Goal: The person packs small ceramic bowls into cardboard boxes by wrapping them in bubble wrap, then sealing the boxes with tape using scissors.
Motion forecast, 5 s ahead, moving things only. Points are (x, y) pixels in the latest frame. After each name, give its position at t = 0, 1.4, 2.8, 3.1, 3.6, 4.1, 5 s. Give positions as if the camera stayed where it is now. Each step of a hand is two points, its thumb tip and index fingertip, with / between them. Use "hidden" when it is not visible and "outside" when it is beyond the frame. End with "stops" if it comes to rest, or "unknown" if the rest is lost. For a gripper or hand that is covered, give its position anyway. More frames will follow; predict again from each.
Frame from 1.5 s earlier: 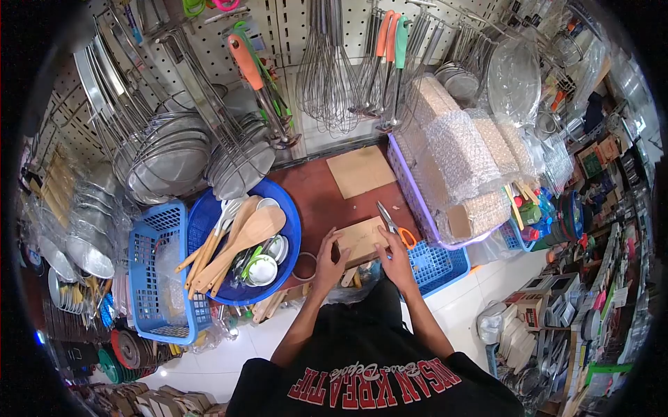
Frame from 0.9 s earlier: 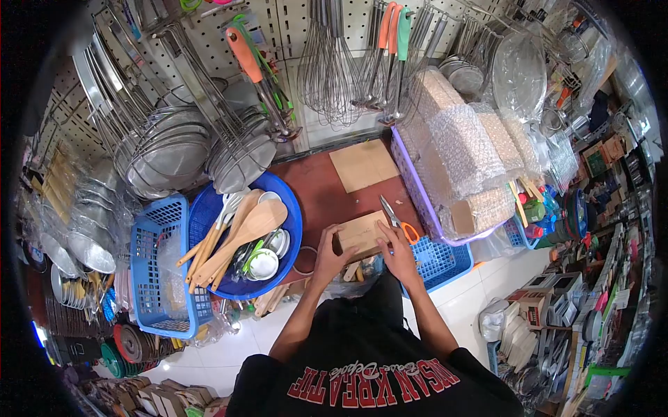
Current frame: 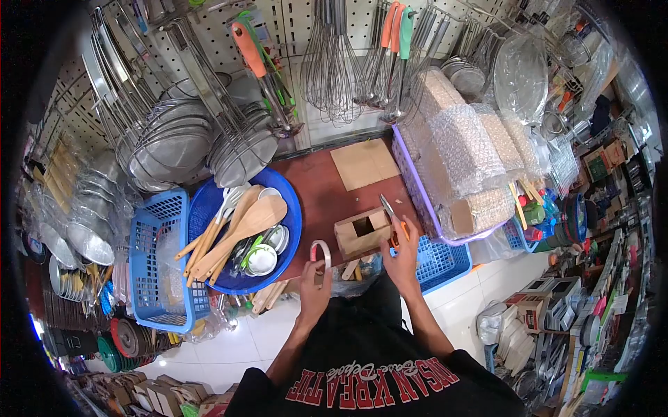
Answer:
roll of clear tape: (320, 256) (362, 273) (355, 286) (341, 291) (327, 278) (329, 272) (331, 282)
orange-handled scissors: (397, 221) (397, 221) (397, 221) (396, 222) (404, 247) (402, 280) (373, 287)
left hand: (331, 271)/(326, 264) (374, 297)/(374, 284) (360, 287)/(360, 280) (352, 290)/(352, 289) (327, 275)/(330, 274) (322, 263)/(326, 264) (333, 273)/(335, 272)
right hand: (388, 238)/(394, 216) (386, 276)/(389, 269) (373, 284)/(371, 280) (400, 237)/(407, 229) (403, 260)/(409, 250) (408, 304)/(413, 272) (389, 295)/(379, 273)

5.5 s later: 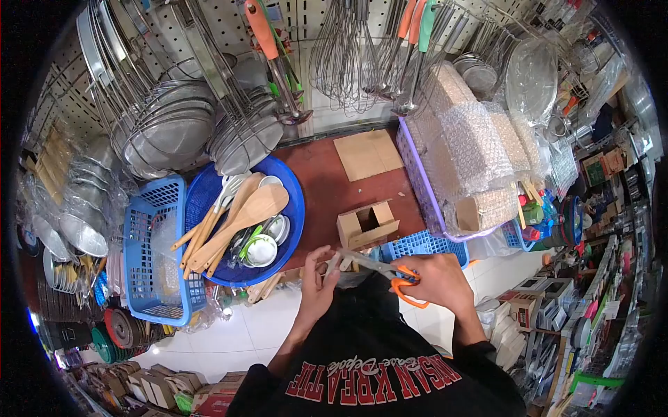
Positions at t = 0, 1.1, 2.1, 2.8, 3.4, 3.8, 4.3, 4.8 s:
roll of clear tape: (331, 267) (307, 239) stops
orange-handled scissors: (390, 273) (398, 219) (399, 209) stops
left hand: (339, 268)/(331, 249) (346, 271)/(326, 238) (373, 276)/(360, 238) (349, 237)/(346, 226) (348, 237)/(347, 227) (347, 239)/(350, 230) stops
right hand: (399, 284)/(397, 265) (398, 234)/(405, 226) (388, 271)/(389, 266) (391, 256)/(393, 251) (361, 223)/(362, 217) (357, 221)/(359, 217) (357, 223)/(359, 216) (355, 218)/(359, 208)

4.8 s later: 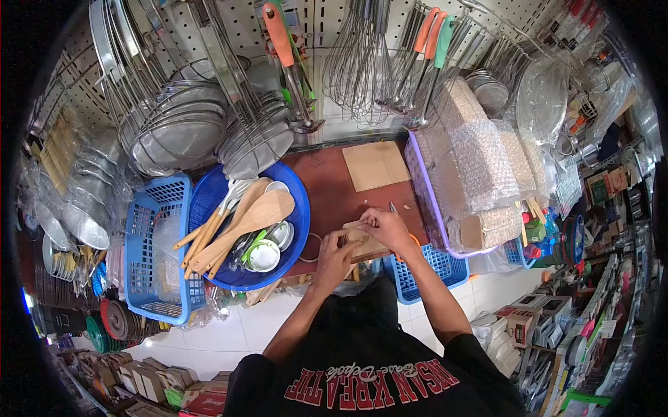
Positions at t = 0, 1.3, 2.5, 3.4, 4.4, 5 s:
small cardboard box: (363, 240) (363, 241) (371, 258) (366, 224) stops
left hand: (351, 252)/(359, 242) (353, 249)/(359, 241) (344, 234)/(357, 240) (369, 235)/(365, 215) (367, 252)/(354, 210) (361, 251)/(346, 206)
right hand: (360, 229)/(364, 220) (362, 233)/(366, 220) (401, 257)/(390, 222) (387, 245)/(377, 212) (378, 249)/(380, 206) (381, 246)/(380, 208)

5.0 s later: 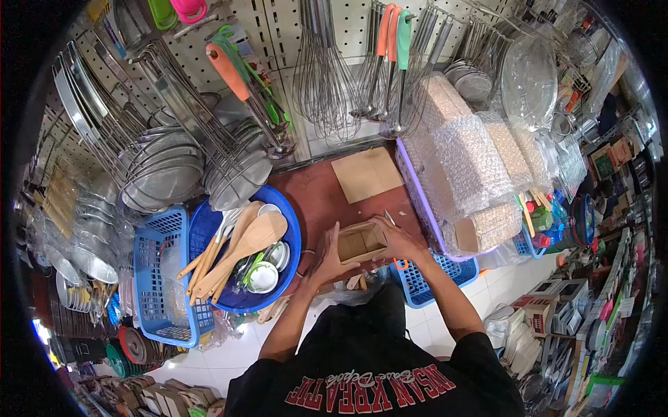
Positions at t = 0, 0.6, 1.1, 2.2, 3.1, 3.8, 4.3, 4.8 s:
stack of white bowls with green rim: (262, 277) (262, 277) (262, 277) (262, 277) (260, 266) (269, 235) (258, 250) (262, 240)
left hand: (358, 264)/(336, 222) (358, 263)/(338, 224) (357, 262)/(337, 225) (248, 290)/(241, 287) (254, 288)/(244, 283) (264, 289)/(259, 285) (270, 276)/(267, 269) (270, 266)/(271, 261)
right hand: (377, 258)/(371, 220) (376, 257)/(371, 220) (377, 259)/(372, 218) (304, 267)/(297, 253) (271, 261)/(255, 252) (267, 234)/(267, 228) (265, 246)/(262, 238) (266, 238)/(268, 232)

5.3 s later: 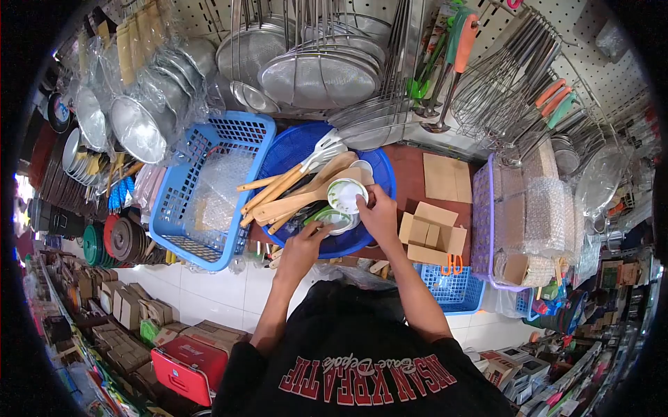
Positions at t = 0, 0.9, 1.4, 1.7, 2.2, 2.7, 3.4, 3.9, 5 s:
stack of white bowls with green rim: (348, 196) (348, 212) (397, 176) (395, 178) (394, 182) (389, 183) (383, 184) (372, 187) (351, 204)
small white bowl with red flowers: hidden hidden (349, 215) (349, 215) (353, 213) (346, 220) (335, 228) (362, 228) (344, 219)
left hand: (319, 238)/(329, 228) (328, 233)/(336, 220) (329, 236)/(327, 229) (338, 227)/(341, 220) (344, 225)/(346, 222) (335, 232)/(340, 219) (325, 234)/(330, 226) (358, 249)/(367, 238) (336, 233)/(348, 224)
right hand: (357, 198)/(364, 194) (349, 217)/(345, 202) (390, 181)/(392, 168) (390, 183)/(393, 169) (390, 186)/(393, 173) (387, 187)/(390, 173) (383, 188)/(386, 173) (376, 192)/(376, 178) (357, 202)/(353, 189)

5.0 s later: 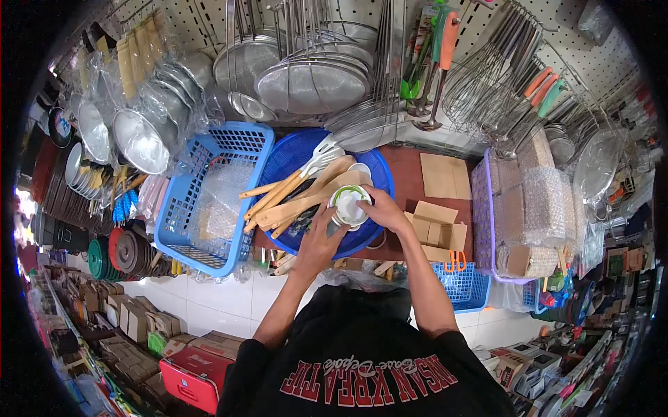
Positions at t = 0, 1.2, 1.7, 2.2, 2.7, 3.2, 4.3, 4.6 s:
stack of white bowls with green rim: (351, 205) (348, 216) (390, 241) (443, 264) (469, 262) (484, 258) (469, 265) (484, 268)
small white bowl with red flowers: (344, 220) (343, 227) (384, 241) (430, 257) (427, 230) (450, 236) (438, 250) hidden
left hand: (337, 234)/(348, 224) (340, 218)/(337, 199) (368, 228)/(382, 218) (426, 260)/(432, 244) (410, 228)/(427, 217) (438, 232)/(453, 226) (435, 250)/(450, 247) (426, 243)/(445, 242)
right hand: (357, 203)/(352, 191) (351, 209)/(350, 197) (391, 234)/(391, 227) (450, 257)/(451, 244) (474, 254)/(472, 246) (487, 249)/(489, 239) (473, 258)/(479, 251) (489, 258)/(493, 252)

